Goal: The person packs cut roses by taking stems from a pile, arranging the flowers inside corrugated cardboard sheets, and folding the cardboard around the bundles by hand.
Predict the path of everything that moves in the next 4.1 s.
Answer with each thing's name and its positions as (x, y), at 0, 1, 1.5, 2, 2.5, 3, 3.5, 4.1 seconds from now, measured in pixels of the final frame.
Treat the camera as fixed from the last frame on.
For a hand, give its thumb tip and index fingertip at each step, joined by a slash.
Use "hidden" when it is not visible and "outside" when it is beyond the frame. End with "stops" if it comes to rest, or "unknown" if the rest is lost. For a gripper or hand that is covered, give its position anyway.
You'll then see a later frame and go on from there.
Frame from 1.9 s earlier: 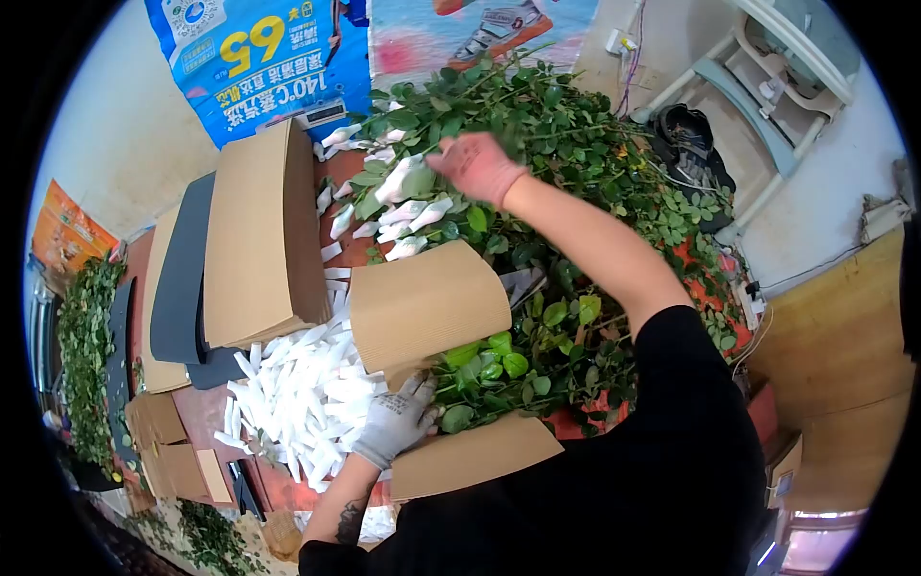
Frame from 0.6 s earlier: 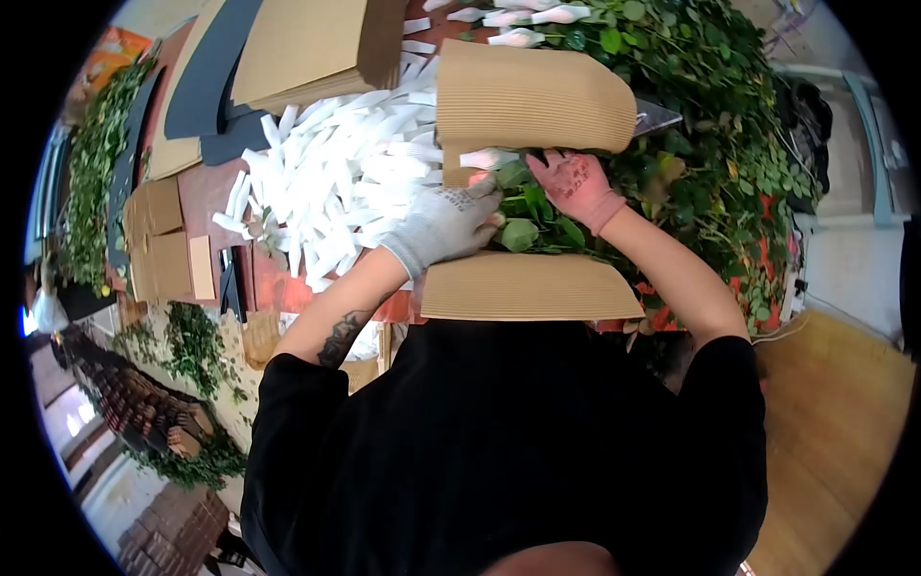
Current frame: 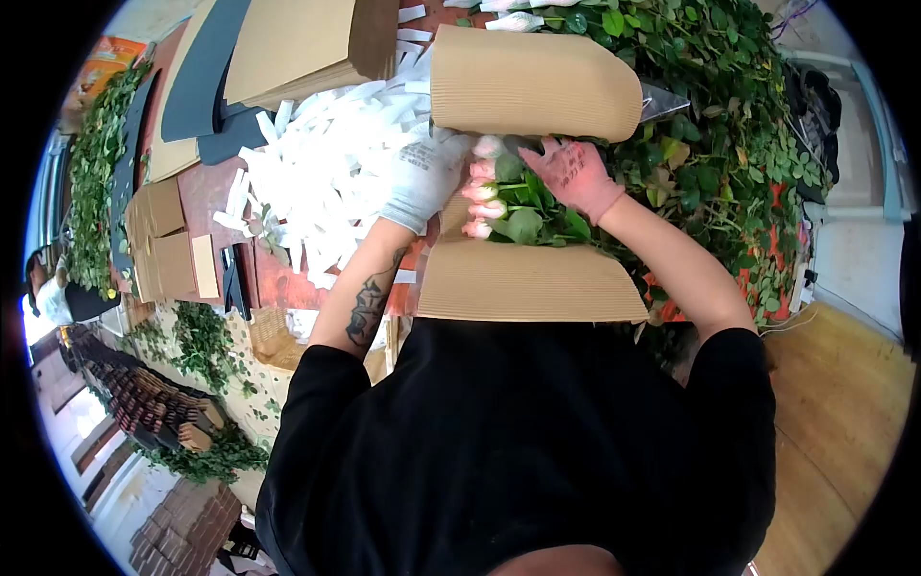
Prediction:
open pink rose: (492, 147) (485, 147) (500, 151) (538, 152) (869, 224) (815, 494) hidden hidden
left hand: (463, 154)/(470, 141) (458, 181)/(470, 163) (474, 194)/(482, 167) (481, 184)/(488, 157) (496, 197)/(501, 168) (498, 192)/(496, 167) (498, 197)/(495, 170) (496, 202)/(490, 173)
right hand: (542, 162)/(519, 147) (524, 172)/(524, 150) (525, 160)/(517, 138) (541, 168)/(544, 127) (849, 224)/(866, 205) (807, 473)/(817, 469) (776, 288)/(792, 269) (620, 2)/outside

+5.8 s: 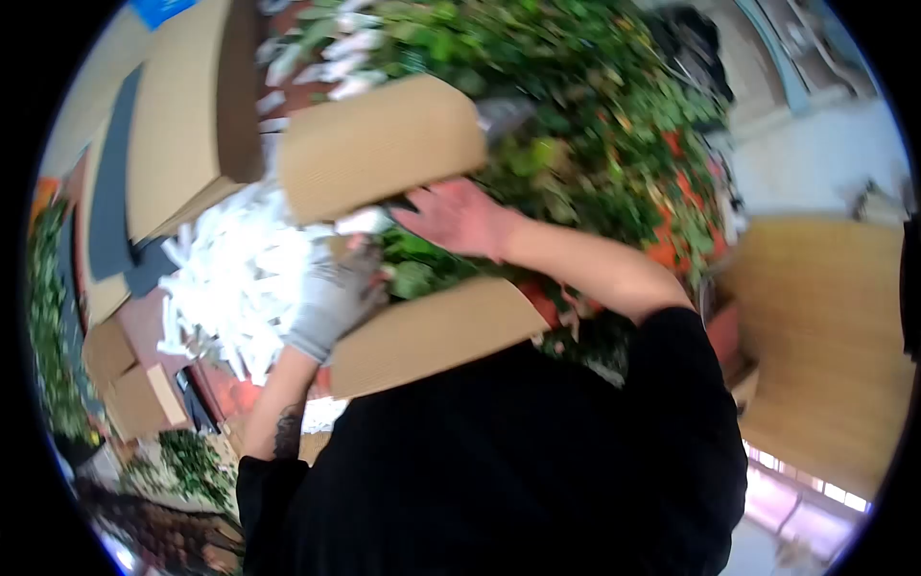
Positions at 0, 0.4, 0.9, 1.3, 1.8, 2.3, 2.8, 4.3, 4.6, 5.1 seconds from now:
rose with white net sleeve: (367, 220) outside (587, 21) (844, 104) (429, 0) (429, 0) (429, 0) hidden hidden hidden
pink rosebud stem: outside outside outside outside outside hidden (421, 208) (362, 218) stops
bunch of pink roses: (424, 266) (424, 266) (424, 266) (424, 266) (424, 266) (424, 266) (424, 266) (424, 266) (424, 266) (406, 263)
left hand: (380, 285)/(375, 253) (384, 282)/(376, 252) (380, 282)/(374, 251) (383, 282)/(377, 251) (381, 280)/(374, 250) (384, 280)/(377, 249) (385, 284)/(376, 258) (264, 259)/(260, 247) (347, 245)/(357, 222) (359, 234)/(356, 214)
right hand: (421, 233)/(400, 211) outside (644, 17)/(619, 4) (850, 131)/(849, 119) outside unknown

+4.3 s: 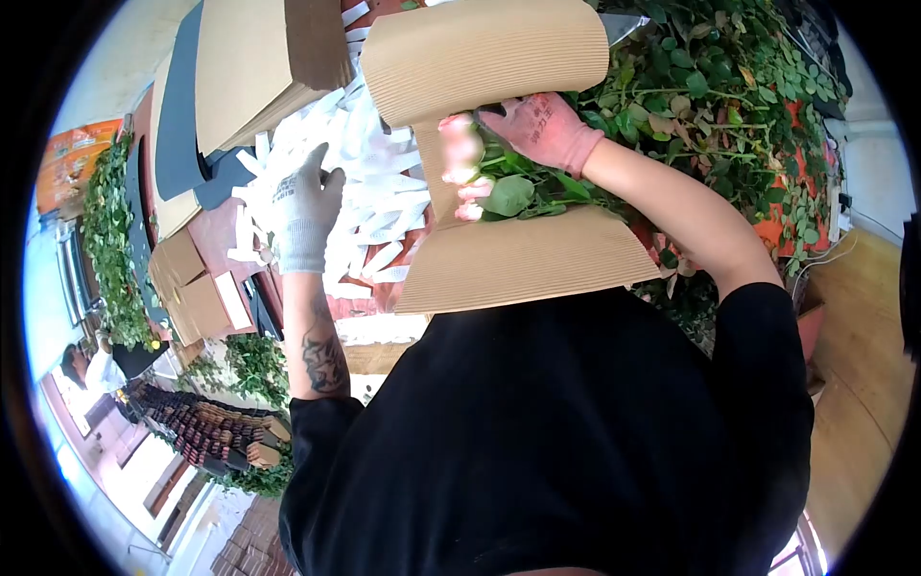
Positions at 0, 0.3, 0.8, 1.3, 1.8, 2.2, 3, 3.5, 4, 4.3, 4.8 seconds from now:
bunch of pink roses: (511, 181) (511, 181) (499, 182) (497, 186) (497, 186) (487, 176) (489, 171) (488, 171) (486, 160) (487, 161) (476, 164)
left hand: (343, 165)/(339, 153) (438, 153)/(452, 130) (453, 143)/(452, 121) (466, 144)/(450, 119) (455, 144)/(445, 121) (458, 167)/(455, 155) (458, 165)/(451, 159) (457, 164)/(451, 160) (469, 191)/(469, 183) (466, 187)/(472, 183) (455, 227)/(463, 221)
right hand: (506, 126)/(486, 112) (512, 138)/(496, 119) (495, 156)/(494, 132) (493, 164)/(496, 159) (500, 166)/(501, 152) (506, 173)/(507, 159) (516, 185)/(510, 167) (506, 193)/(504, 170) (506, 202)/(505, 183) (510, 200)/(512, 185) (504, 191)/(500, 168)

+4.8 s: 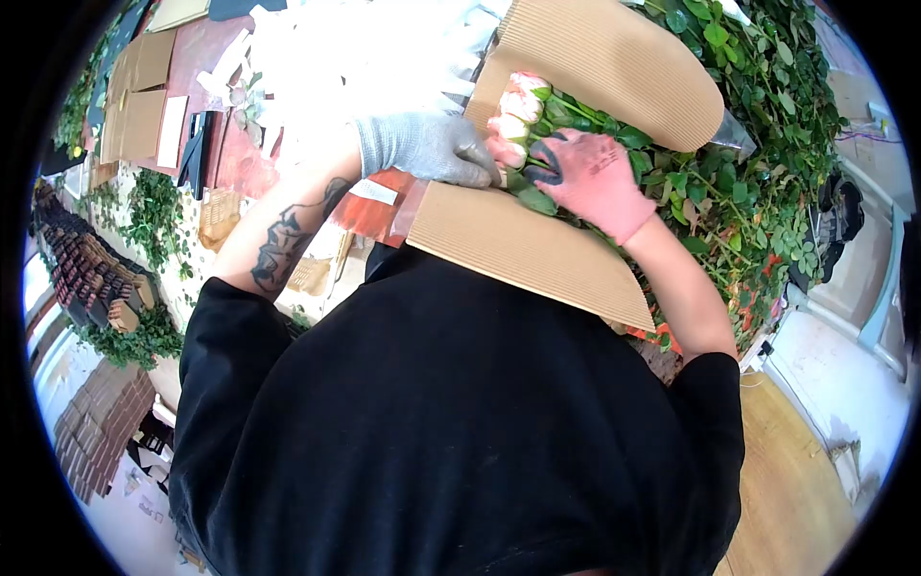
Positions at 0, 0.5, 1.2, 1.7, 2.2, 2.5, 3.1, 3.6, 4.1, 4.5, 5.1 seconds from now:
bunch of pink roses: (544, 138) (544, 141) (543, 147) (539, 148) (551, 152) (589, 171) (589, 171) hidden hidden hidden hidden
large brown cardboard sheet: outside outside outside outside outside outside (687, 35) (583, 172) (537, 188) (544, 202) (577, 199)
small cardboard piece: hidden hidden hidden hidden hidden hidden hidden hidden (132, 127) (157, 64) (503, 111)
left hand: (483, 181)/(486, 179) (489, 162)/(512, 160) (474, 161)/(513, 157) (484, 142)/(510, 128) (494, 118)/(514, 105) outside (525, 8)/outside (449, 221)/(472, 183) (181, 133)/(156, 135) (161, 91)/(158, 84) (477, 103)/(492, 83)
right hand: (542, 177)/(550, 154) (537, 179)/(543, 151) (541, 156)/(549, 132) (551, 146)/(561, 127) (579, 134)/(590, 100) (735, 56)/(739, 38) (817, 116)/(808, 77) (513, 156)/(504, 119) (487, 164)/(464, 129) (511, 176)/(498, 115) (539, 148)/(511, 94)

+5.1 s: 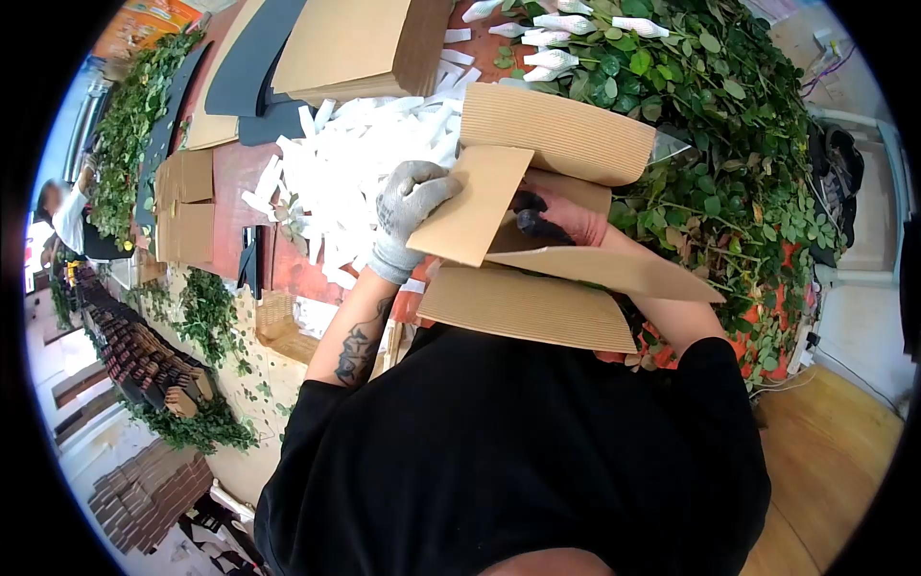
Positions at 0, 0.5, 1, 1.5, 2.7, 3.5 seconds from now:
large brown cardboard sheet: (568, 256) (538, 277) (537, 275) (544, 272) (558, 278) (554, 252)
small cardboard piece: (472, 204) (461, 221) (498, 199) (499, 183) (511, 217) (519, 209)
left hand: (453, 203)/(458, 186) (457, 227)/(455, 201) (465, 188)/(480, 163) (458, 280)/(482, 259) (503, 293)/(499, 285) (517, 296)/(510, 277)
right hand: (513, 224)/(487, 185) (492, 223)/(472, 181) (508, 201)/(489, 175) (519, 189)/(500, 171) (526, 205)/(544, 207) (536, 219)/(555, 206)

